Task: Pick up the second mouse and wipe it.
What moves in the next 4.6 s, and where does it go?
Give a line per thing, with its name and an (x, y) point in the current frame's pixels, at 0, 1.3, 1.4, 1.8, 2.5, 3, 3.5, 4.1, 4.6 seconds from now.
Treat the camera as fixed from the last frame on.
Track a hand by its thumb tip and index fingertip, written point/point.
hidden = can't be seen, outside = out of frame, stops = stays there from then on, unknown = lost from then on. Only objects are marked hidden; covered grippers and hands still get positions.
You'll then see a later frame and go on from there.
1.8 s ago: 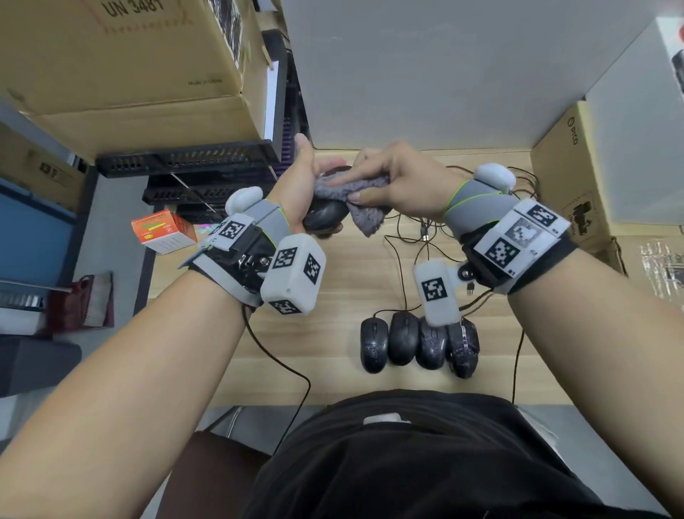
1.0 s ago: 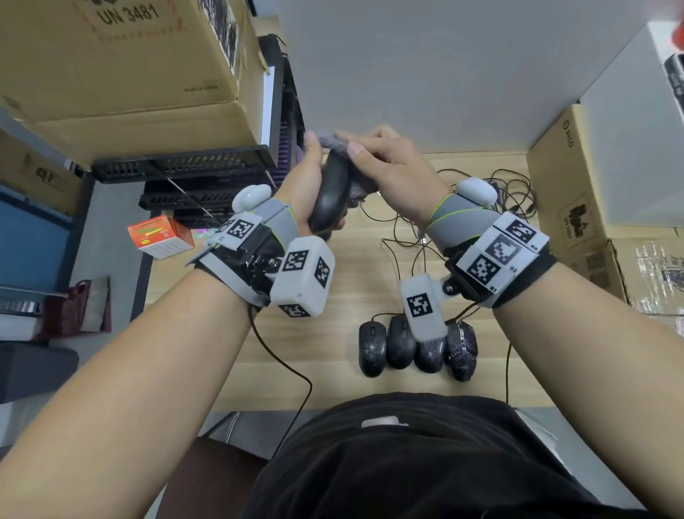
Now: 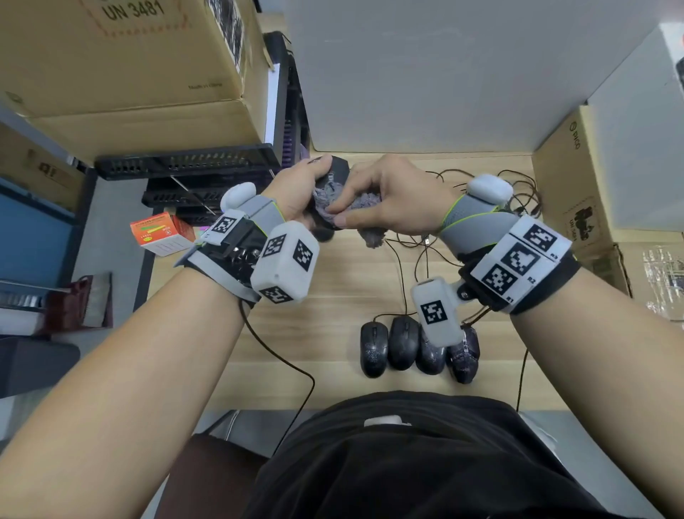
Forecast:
black wired mouse: (329, 193) (336, 199) (338, 200) (348, 211) (336, 205) (333, 205) (318, 196) (337, 193) (331, 186)
gray-purple cleaning cloth: (352, 204) (352, 221) (371, 203) (358, 203) (351, 209) (359, 204) (350, 188) (369, 174) (353, 176)
left hand: (329, 162)/(340, 170) (333, 163)/(341, 172) (326, 157)/(351, 176) (337, 163)/(365, 166) (355, 169)/(365, 175) (338, 167)/(356, 174) (312, 122)/(345, 181) (341, 158)/(336, 168) (329, 156)/(331, 171)
right hand: (336, 221)/(334, 214) (344, 244)/(346, 232) (353, 215)/(361, 206) (343, 213)/(346, 207) (336, 232)/(324, 223) (336, 219)/(333, 215) (351, 212)/(330, 172) (355, 165)/(372, 156) (335, 173)/(365, 163)

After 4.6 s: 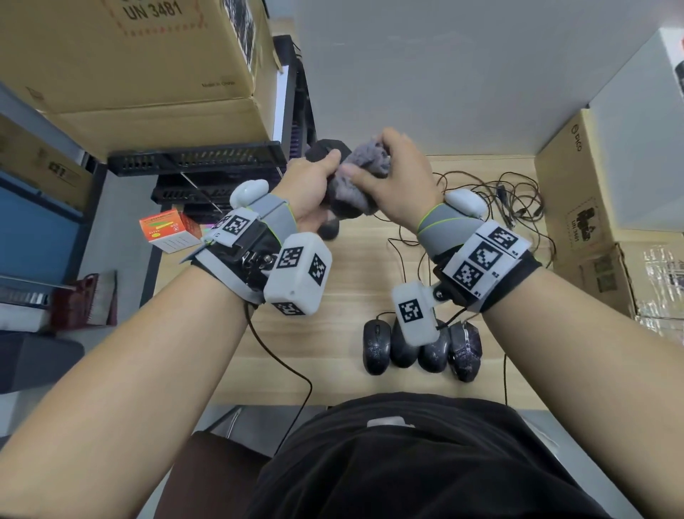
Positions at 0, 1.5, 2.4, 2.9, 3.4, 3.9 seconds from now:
black wired mouse: (338, 182) (352, 209) (345, 210) (349, 211) (352, 203) (345, 186)
gray-purple cleaning cloth: (360, 171) (372, 166) (356, 172) (361, 184) (376, 182) (411, 172)
left hand: (336, 152)/(338, 168) (379, 226)/(364, 181) (365, 212)/(356, 184) (383, 226)/(366, 195) (366, 230)/(358, 199) (363, 192)/(354, 181)
right hand: (342, 168)/(372, 159) (348, 181)/(364, 163) (358, 188)/(361, 176) (367, 180)/(349, 173) (389, 175)/(366, 177) (425, 163)/(399, 149)

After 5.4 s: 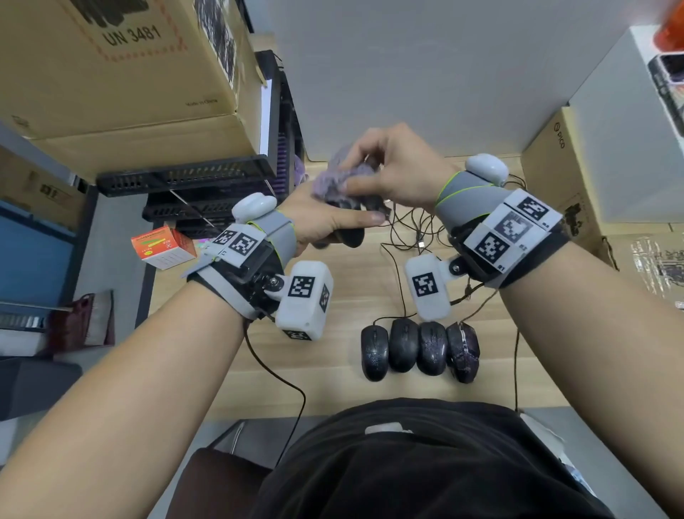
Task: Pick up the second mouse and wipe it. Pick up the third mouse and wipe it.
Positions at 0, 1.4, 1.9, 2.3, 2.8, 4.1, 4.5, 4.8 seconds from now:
black wired mouse: (349, 212) (334, 192) (336, 193) (338, 198) (332, 191) (338, 185) (333, 195) (329, 184)
gray-purple cleaning cloth: (345, 181) (373, 177) (356, 170) (353, 176) (355, 177) (363, 221) (374, 233) (391, 227)
left hand: (392, 220)/(367, 206) (354, 217)/(350, 187) (305, 127)/(352, 166) (334, 136)/(359, 178) (316, 135)/(341, 171) (362, 180)/(338, 175) (347, 199)/(342, 171) (345, 187)/(339, 166)
right hand: (339, 190)/(344, 180) (372, 171)/(371, 162) (352, 173)/(348, 166) (335, 177)/(350, 163) (346, 172)/(352, 165) (331, 205)/(343, 206) (349, 220)/(365, 205) (385, 202)/(391, 198)

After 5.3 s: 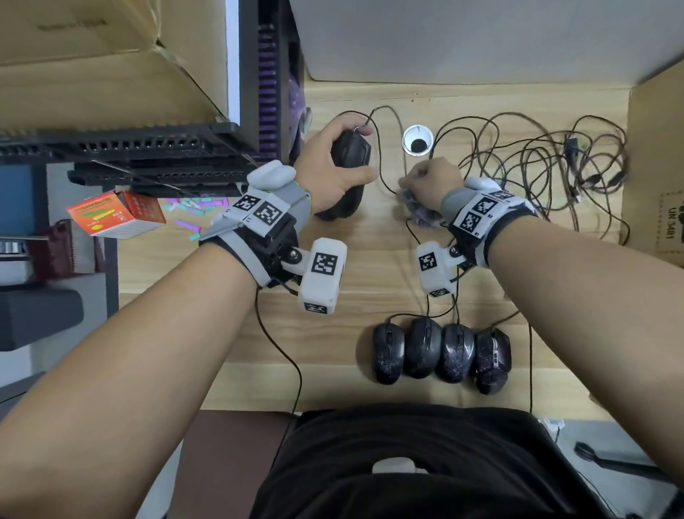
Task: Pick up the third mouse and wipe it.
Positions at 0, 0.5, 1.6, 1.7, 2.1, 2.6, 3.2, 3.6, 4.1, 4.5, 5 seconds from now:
black wired mouse: (351, 161) (353, 193) (353, 187) (353, 186) (354, 201) stops
glossy black wired mouse: (388, 353) (388, 353) (388, 353) (388, 353) (388, 353) (389, 350) (378, 340) (406, 306) (384, 281) (355, 293) (353, 273)
gray-purple cleaning cloth: (420, 208) (420, 156) (374, 214) (376, 213) (394, 224) (403, 282) (437, 314) (457, 289) (465, 249) (381, 291) (396, 289)
left hand: (371, 171)/(364, 137) (376, 176)/(351, 164) (334, 212)/(316, 192) (335, 213)/(317, 195) (347, 237)/(335, 226) (395, 342)/(367, 317) (413, 365)/(366, 336) (441, 319)/(407, 285) (431, 314)/(380, 239) (283, 211)/(404, 245) (304, 195)/(402, 227)
right hand: (405, 178)/(408, 189) (410, 135)/(424, 105) (354, 188)/(375, 183) (356, 188)/(375, 182) (377, 199)/(389, 204) (394, 280)/(402, 267) (428, 309)/(442, 291) (449, 322)/(456, 281) (458, 235)/(457, 215) (378, 310)/(376, 263) (381, 289)/(430, 288)

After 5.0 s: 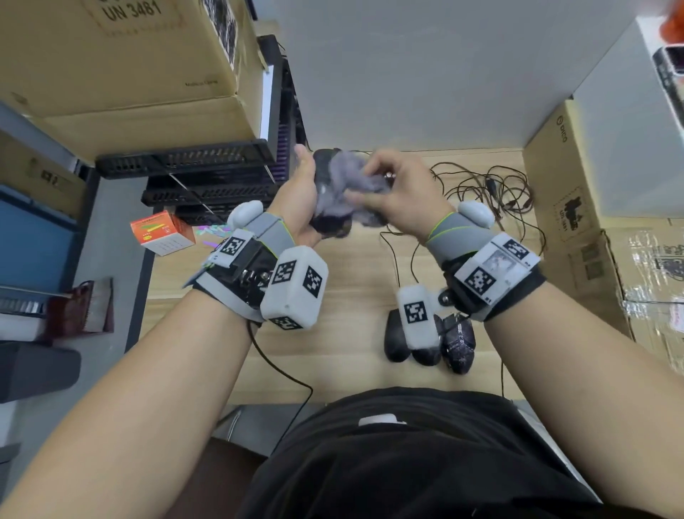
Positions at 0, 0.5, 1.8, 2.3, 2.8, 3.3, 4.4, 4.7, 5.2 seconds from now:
glossy black wired mouse: (329, 196) (331, 199) (326, 170) (336, 168) (344, 184) (344, 183) (324, 173) (319, 171) (334, 190)
gray-purple cleaning cloth: (351, 189) (347, 183) (343, 194) (377, 154) (379, 149) (372, 148) (336, 204) (345, 174) (343, 170)
left hand: (303, 144)/(357, 175) (301, 148)/(351, 180) (293, 130)/(336, 164) (302, 123)/(356, 153) (321, 131)/(365, 163) (323, 132)/(362, 169) (304, 126)/(333, 145) (302, 115)/(326, 131) (315, 121)/(352, 141)
right hand: (344, 197)/(366, 181) (335, 192)/(359, 177) (340, 205)/(367, 180) (367, 152)/(390, 144) (366, 148)/(376, 146) (370, 143)/(367, 142) (335, 212)/(314, 210) (350, 174)/(327, 162) (331, 182)/(323, 157)

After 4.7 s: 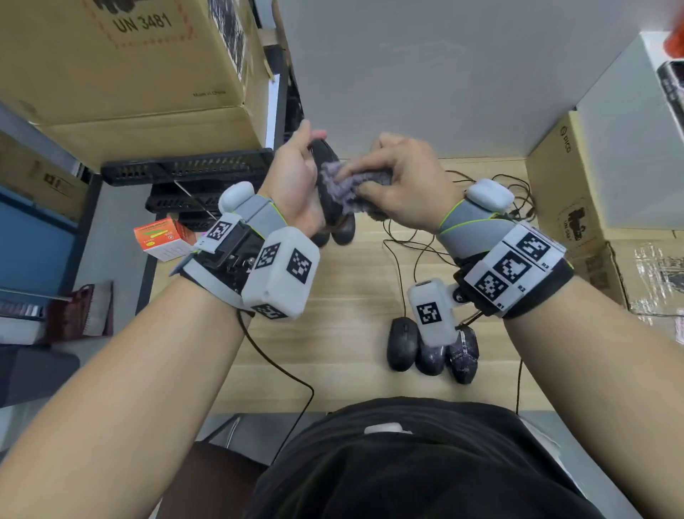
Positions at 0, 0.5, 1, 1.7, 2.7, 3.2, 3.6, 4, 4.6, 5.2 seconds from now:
glossy black wired mouse: (326, 182) (341, 202) (331, 182) (352, 195) (352, 196) (334, 180) (335, 176) (336, 181) (341, 189) (345, 188)
gray-purple cleaning cloth: (352, 186) (350, 181) (343, 210) (385, 158) (387, 169) (356, 210) (350, 200) (363, 177) (371, 178) (368, 165)
left hand: (309, 127)/(333, 142) (323, 132)/(359, 153) (309, 126)/(339, 150) (336, 143)/(374, 186) (359, 152)/(364, 172) (330, 141)/(353, 161) (329, 138)/(355, 155) (321, 146)/(345, 164) (336, 139)/(366, 174) (331, 142)/(365, 161)
right hand: (357, 186)/(334, 174) (338, 193)/(331, 169) (334, 227)/(334, 221) (375, 154)/(379, 147) (368, 156)/(371, 155) (340, 220)/(355, 213) (339, 216)/(352, 207) (347, 187)/(362, 177) (355, 166)/(366, 160) (357, 165)/(363, 154)

